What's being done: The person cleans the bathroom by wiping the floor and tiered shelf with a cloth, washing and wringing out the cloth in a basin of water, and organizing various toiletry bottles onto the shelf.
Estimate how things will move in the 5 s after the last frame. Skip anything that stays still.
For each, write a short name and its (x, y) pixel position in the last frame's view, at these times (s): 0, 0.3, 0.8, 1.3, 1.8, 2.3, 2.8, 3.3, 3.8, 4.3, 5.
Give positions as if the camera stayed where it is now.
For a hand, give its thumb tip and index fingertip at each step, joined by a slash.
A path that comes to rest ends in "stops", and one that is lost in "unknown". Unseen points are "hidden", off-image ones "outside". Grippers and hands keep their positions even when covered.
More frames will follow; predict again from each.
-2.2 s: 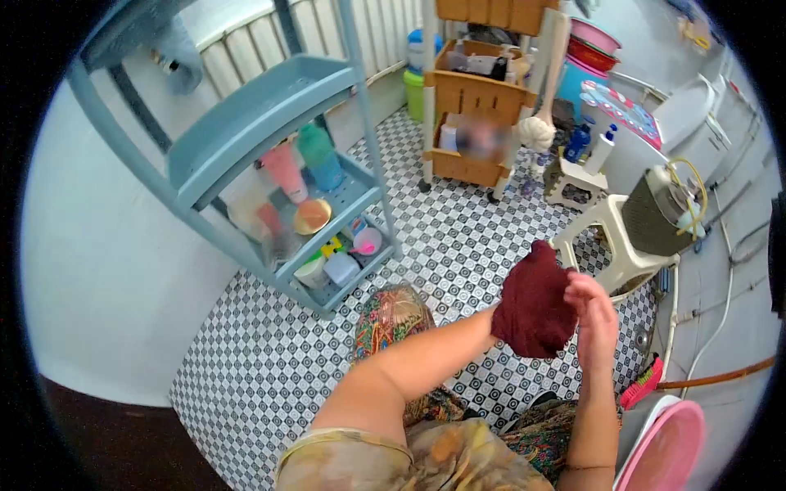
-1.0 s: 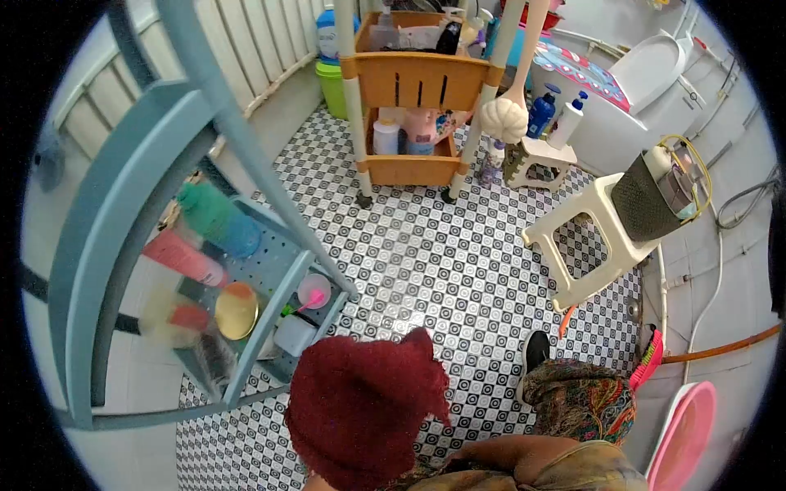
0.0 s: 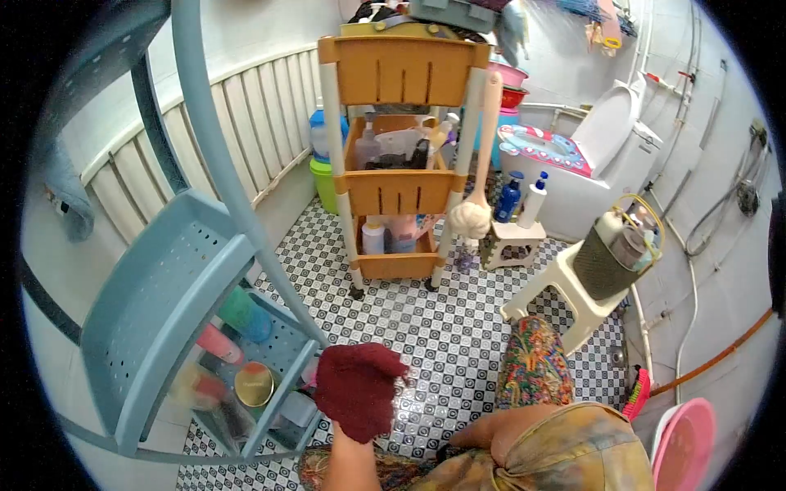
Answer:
maroon cloth: (359, 388) (354, 402) (398, 368) (412, 322) (410, 305) (400, 325) (385, 357) (372, 377) (361, 378) (370, 374) (379, 372)
dark blue pump bottle: (508, 200) (508, 200) (508, 200) (508, 200) (505, 201) (509, 213) (474, 253) (67, 312) (105, 290) stops
left hand: (355, 364)/(384, 363) (346, 376)/(373, 374) (428, 366)/(422, 353) (439, 326)/(438, 317) (436, 308)/(434, 306) (430, 311)/(427, 315) (400, 335)/(401, 347) (378, 345)/(382, 359) (369, 341)/(376, 354) (374, 343)/(387, 355) (379, 354)/(393, 361)
right hand: (439, 445)/(442, 441) (442, 422)/(444, 417) (546, 277)/(544, 266) (525, 212)/(527, 199) (514, 184)/(512, 166) (520, 196)/(516, 185) (506, 205)/(491, 185) unknown

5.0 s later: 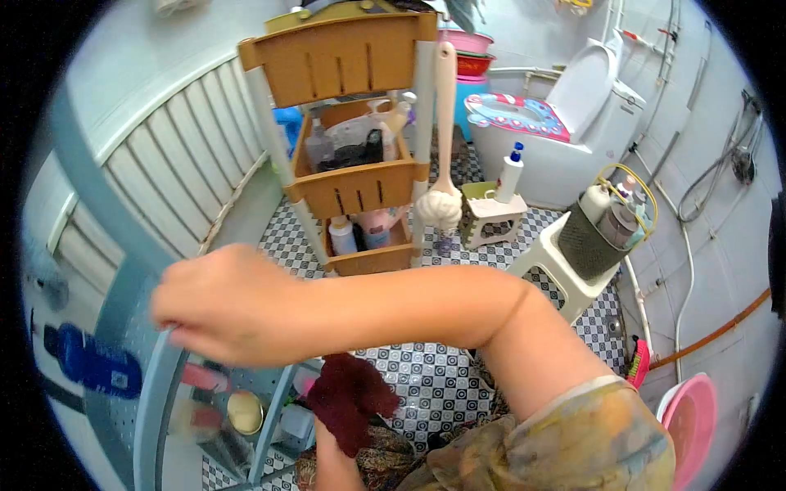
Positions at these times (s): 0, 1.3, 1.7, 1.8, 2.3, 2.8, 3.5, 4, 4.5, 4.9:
maroon cloth: (351, 399) (393, 308) (396, 327) (393, 339) (380, 376) (357, 395) (329, 415) (346, 396) (351, 391) (352, 379)
white shampoo bottle with blue pump: (508, 177) (506, 179) (504, 200) (501, 200) (426, 267) (77, 306) (120, 263) (72, 268) stops
left hand: (348, 381)/(364, 385) (385, 290)/(402, 300) (377, 303)/(401, 311) (381, 312)/(402, 319) (389, 354)/(398, 361) (356, 366)/(373, 375) (317, 375)/(342, 385) (340, 362)/(358, 374) (316, 375)/(335, 360) (321, 360)/(340, 342)
right hand: (185, 337)/(175, 314) (503, 167)/(524, 162) (501, 186)/(511, 177) (501, 191)/(508, 178) (454, 263)/(428, 207) unknown

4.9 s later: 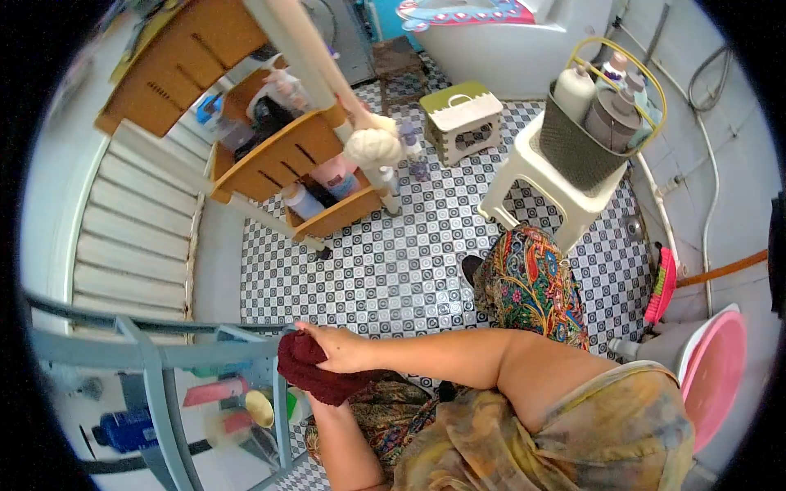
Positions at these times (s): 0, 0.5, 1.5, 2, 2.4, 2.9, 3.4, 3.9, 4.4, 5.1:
maroon cloth: (317, 371) (329, 332) (316, 328) (316, 365) (313, 379) (295, 403) (285, 404) (294, 393) (305, 359) (340, 311)
small white capped bottle: (389, 180) (389, 180) (401, 224) (407, 249) (197, 378) (136, 489) (165, 488) outside stops
left hand: (286, 359)/(298, 335) (359, 320)/(342, 320) (311, 293)/(323, 294) (305, 345)/(317, 339) (291, 359)/(312, 352) (263, 387)/(287, 392) (254, 395)/(274, 380) (268, 377)/(286, 373) (284, 342)/(302, 334) (358, 297)/(347, 290)
right hand: (313, 367)/(296, 320) (387, 217)/(387, 217) (400, 196)/(399, 176) (411, 262)/(403, 238) (205, 394)/(159, 358) outside/(107, 469) outside/(145, 472) outside/(145, 476) (372, 221)/(376, 215) (418, 163)/(429, 142)

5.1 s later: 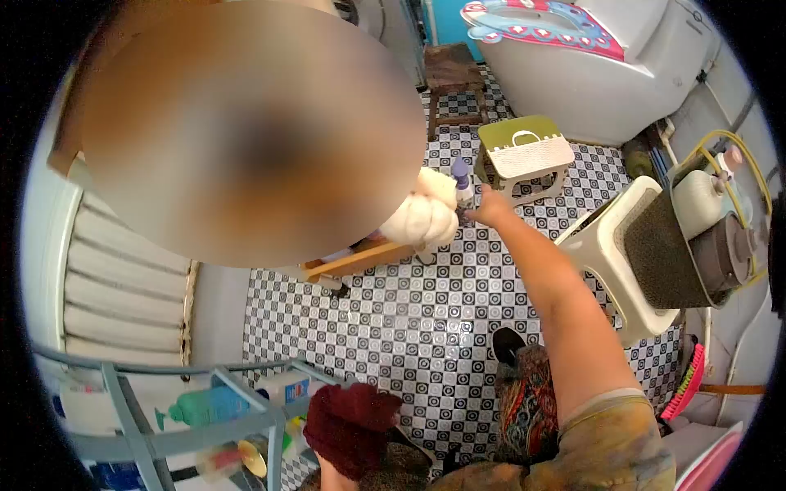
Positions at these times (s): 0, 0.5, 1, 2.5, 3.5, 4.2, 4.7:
maroon cloth: (351, 426) (363, 410) (366, 412) (358, 435) (319, 466) outside outside
purple patterned pump bottle: (463, 193) (457, 194) (464, 203) (479, 242) (132, 485) (125, 490) (127, 472)
left hand: (375, 412)/(362, 399) (372, 392)/(367, 389) (372, 395)/(368, 393) (368, 418)/(368, 414) (295, 447)/(318, 458) (264, 480)/(285, 489) (255, 486)/outside
right hand: (468, 217)/(484, 190) (454, 207)/(471, 172) (460, 198)/(476, 181) (469, 230)/(481, 212) unknown

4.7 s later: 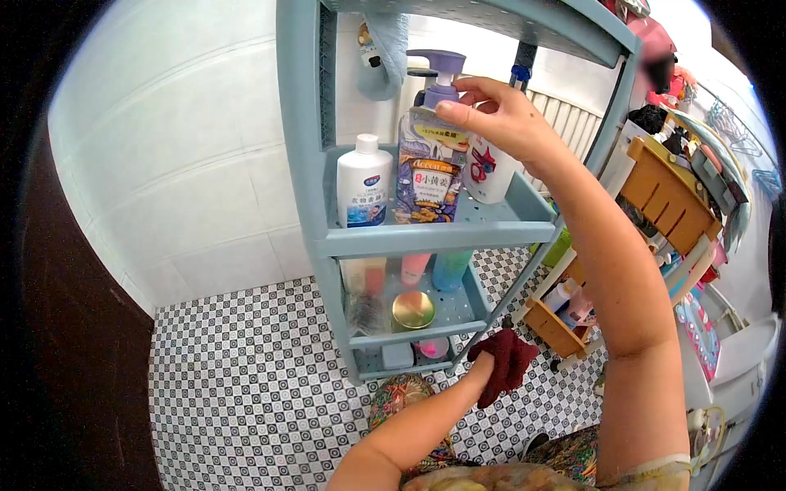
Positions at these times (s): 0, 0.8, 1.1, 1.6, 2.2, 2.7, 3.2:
purple patterned pump bottle: (430, 166) (441, 168) (490, 170) (473, 145) (448, 142) (450, 145) (438, 120)
right hand: (440, 116)/(459, 94) (443, 152)/(467, 123) (488, 158)/(506, 126) (474, 118)/(493, 107) (430, 97)/(444, 96) (449, 132)/(466, 98) (436, 162)/(436, 155)

